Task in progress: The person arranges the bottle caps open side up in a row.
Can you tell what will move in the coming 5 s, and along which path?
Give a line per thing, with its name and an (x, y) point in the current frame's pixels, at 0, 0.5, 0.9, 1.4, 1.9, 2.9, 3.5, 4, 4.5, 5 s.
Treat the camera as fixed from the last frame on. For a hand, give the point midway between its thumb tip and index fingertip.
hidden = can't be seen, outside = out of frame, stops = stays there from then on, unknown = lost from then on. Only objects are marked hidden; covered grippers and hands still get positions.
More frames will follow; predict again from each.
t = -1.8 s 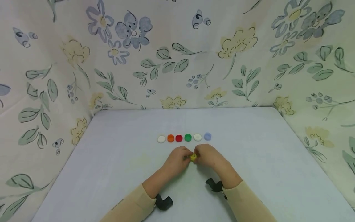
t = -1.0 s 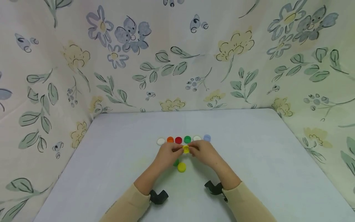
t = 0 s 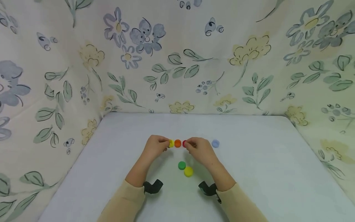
small yellow bottle cap: (171, 144) (156, 141) (156, 144) (159, 143) stops
large yellow bottle cap: (189, 171) (189, 171) (189, 171) (189, 171) (189, 171) (194, 161) (194, 161) (194, 159) (190, 152) (185, 149)
left hand: (169, 143) (153, 142) (152, 144) (154, 143) (162, 139) (185, 166) (191, 162) (191, 160) (188, 154) (183, 148)
right hand: (184, 145) (187, 143) (187, 144) (188, 143) (186, 156) (194, 164) (196, 162) (194, 162) (192, 156) (186, 150)

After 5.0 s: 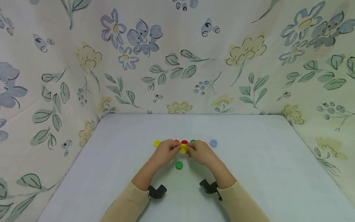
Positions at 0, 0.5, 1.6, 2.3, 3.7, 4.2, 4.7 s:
large yellow bottle cap: (184, 149) (177, 146) (178, 155) (161, 144) hidden (149, 144) (149, 144)
left hand: (181, 148) (174, 145) (174, 154) (156, 143) (167, 150) (177, 167) (177, 167)
right hand: (184, 150) (181, 149) (184, 151) (183, 162) (183, 163) (180, 167) (181, 169)

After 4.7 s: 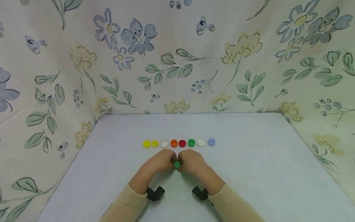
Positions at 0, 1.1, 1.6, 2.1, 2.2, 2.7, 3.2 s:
green bottle cap: (177, 165) (181, 160) (188, 156) (203, 147) (207, 145) (217, 142) (222, 144)
left hand: (175, 167) (177, 161) (179, 157) (177, 156) stops
right hand: (178, 169) (183, 158) (188, 156) (205, 146) (208, 144) (221, 142) (226, 143)

